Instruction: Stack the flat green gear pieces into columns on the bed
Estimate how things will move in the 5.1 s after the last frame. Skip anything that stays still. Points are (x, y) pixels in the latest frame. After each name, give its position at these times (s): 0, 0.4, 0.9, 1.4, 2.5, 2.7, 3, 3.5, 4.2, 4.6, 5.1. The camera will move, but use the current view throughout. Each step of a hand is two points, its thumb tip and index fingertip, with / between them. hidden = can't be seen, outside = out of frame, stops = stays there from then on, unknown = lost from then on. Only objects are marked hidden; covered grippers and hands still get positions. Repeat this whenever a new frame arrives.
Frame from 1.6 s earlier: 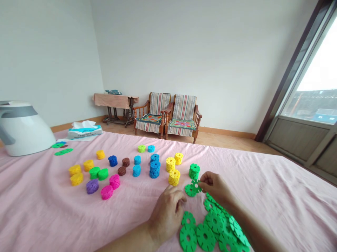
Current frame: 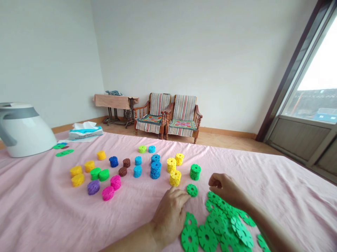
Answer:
flat green gear piece: (213, 197) (205, 193) (206, 192) (193, 188) (193, 189) (193, 189) (193, 189) (193, 189) hidden hidden hidden
flat green gear piece: hidden hidden hidden hidden (216, 196) (216, 196) (216, 196) (207, 188) (192, 188) (192, 188) hidden
flat green gear piece: hidden hidden hidden hidden hidden hidden hidden (216, 198) (216, 198) (216, 197) (198, 181)
left hand: (181, 209)/(197, 201) (181, 209)/(197, 201) (181, 210)/(196, 202) (182, 210)/(197, 203) (182, 209)/(197, 201) (182, 209)/(197, 201) (182, 209)/(197, 201) (182, 209)/(197, 200) (182, 210)/(198, 201) (180, 208)/(195, 196) (180, 209)/(194, 191)
right hand: (212, 188)/(210, 188) (217, 195)/(215, 195) (209, 194)/(209, 190) (197, 186)/(199, 186) (228, 206)/(224, 200) (227, 204)/(225, 200) (234, 219)/(221, 203) (208, 187)/(209, 191) (207, 184)/(207, 186) (220, 199)/(217, 194) (202, 180)/(205, 181)

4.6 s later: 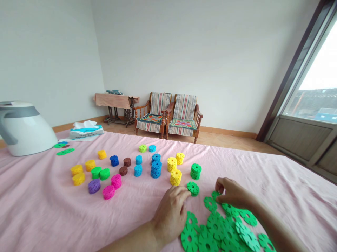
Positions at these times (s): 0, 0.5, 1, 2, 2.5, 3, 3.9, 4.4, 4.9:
flat green gear piece: (217, 196) (199, 180) (193, 187) hidden hidden hidden hidden hidden hidden
flat green gear piece: (210, 204) (210, 204) (210, 204) (194, 184) (194, 186) (194, 186) hidden hidden hidden
flat green gear piece: hidden hidden hidden (215, 220) (215, 220) (213, 216) (194, 184) stops
flat green gear piece: hidden hidden hidden hidden hidden hidden hidden (229, 208) (220, 202)
left hand: (181, 207)/(196, 195) (181, 208)/(194, 190) (181, 208)/(195, 190) (181, 208)/(192, 186) (181, 207)/(193, 187) stops
right hand: (221, 199)/(218, 193) (203, 179)/(206, 181) (201, 183)/(202, 184) (193, 181)/(199, 185) (206, 198)/(207, 197) (220, 221)/(217, 213) (196, 181)/(199, 186) (238, 214)/(230, 203) (225, 204)/(225, 200)

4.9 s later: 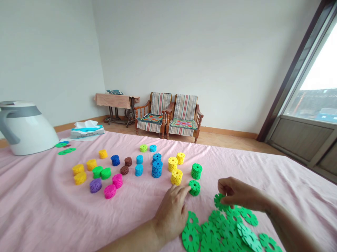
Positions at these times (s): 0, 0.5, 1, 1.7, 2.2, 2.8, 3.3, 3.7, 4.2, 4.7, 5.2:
flat green gear piece: (221, 202) (199, 182) (195, 184) (194, 184) hidden hidden hidden hidden hidden hidden hidden
flat green gear piece: hidden (209, 208) (209, 208) (209, 210) (194, 183) (193, 185) (193, 185) (193, 185) (193, 185) hidden hidden
flat green gear piece: hidden hidden hidden hidden (191, 219) (191, 219) (191, 219) (191, 219) (190, 221) (198, 181) (194, 185)
left hand: (181, 208)/(195, 189) (182, 208)/(195, 187) (182, 208)/(196, 186) (181, 208)/(194, 186) (182, 208)/(194, 191) (177, 205)/(187, 202) (178, 204)/(187, 202) (177, 204)/(186, 201) (179, 200)/(186, 202) (178, 204)/(192, 190) (179, 206)/(193, 182)
right hand: (226, 203)/(226, 200) (201, 180)/(204, 183) (197, 179)/(200, 182) (213, 211)/(211, 205) (197, 180)/(201, 184) (198, 194)/(185, 181) (197, 193)/(185, 181) (197, 199)/(192, 194) (204, 242)/(191, 227) (201, 177)/(205, 183) (199, 177)/(202, 184)

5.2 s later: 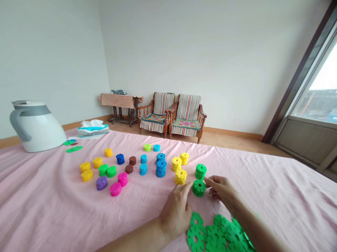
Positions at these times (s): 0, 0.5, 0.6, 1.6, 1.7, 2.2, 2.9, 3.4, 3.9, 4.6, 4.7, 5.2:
flat green gear piece: (196, 220) (196, 220) (196, 220) (196, 220) (196, 220) (196, 220) (196, 220) (196, 220) (202, 195) (197, 184) stops
left hand: (184, 206)/(198, 183) (186, 207)/(194, 179) (185, 207)/(196, 181) (186, 212)/(197, 202) (185, 211)/(197, 202) (185, 211)/(198, 202) (185, 212)/(198, 200) (180, 195)/(189, 191) (182, 197)/(191, 194) (183, 204)/(196, 194) (183, 204)/(195, 193) (185, 205)/(196, 181)
right hand: (204, 177)/(207, 185) (211, 193)/(206, 182) (212, 193)/(205, 180) (214, 191)/(207, 178) (215, 192)/(207, 179) (213, 193)/(206, 182) (203, 191)/(203, 179) (207, 243)/(198, 218) (204, 193)/(207, 194) (207, 179)/(210, 183) (210, 180)/(211, 183) (208, 194)/(201, 184)

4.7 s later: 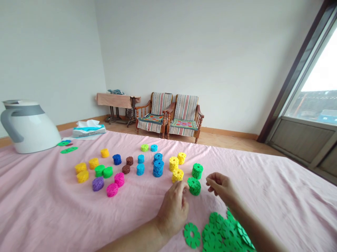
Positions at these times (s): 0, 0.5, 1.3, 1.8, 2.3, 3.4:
flat green gear piece: hidden hidden (214, 222) (216, 225) (204, 189) (195, 182)
left hand: (179, 203)/(192, 192) (182, 204)/(192, 180) stops
right hand: (206, 179)/(207, 182) (204, 193)/(198, 183) (215, 235)/(207, 221) (219, 245)/(211, 232) (204, 187)/(208, 192) (203, 187)/(206, 191)

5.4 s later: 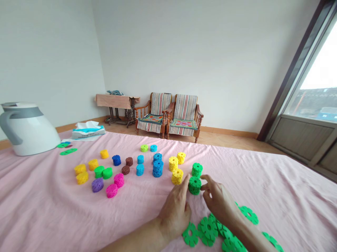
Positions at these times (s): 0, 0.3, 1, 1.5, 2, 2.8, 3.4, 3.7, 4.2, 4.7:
flat green gear piece: (206, 225) (206, 225) (206, 185) (197, 180) stops
left hand: (183, 207)/(194, 177) (183, 205)/(193, 177) (182, 195)/(189, 176) (182, 201)/(190, 177) (182, 205)/(190, 177) (183, 206)/(192, 178) (184, 206)/(192, 179) (184, 206)/(192, 179) (184, 206)/(192, 178) outside/(232, 243)

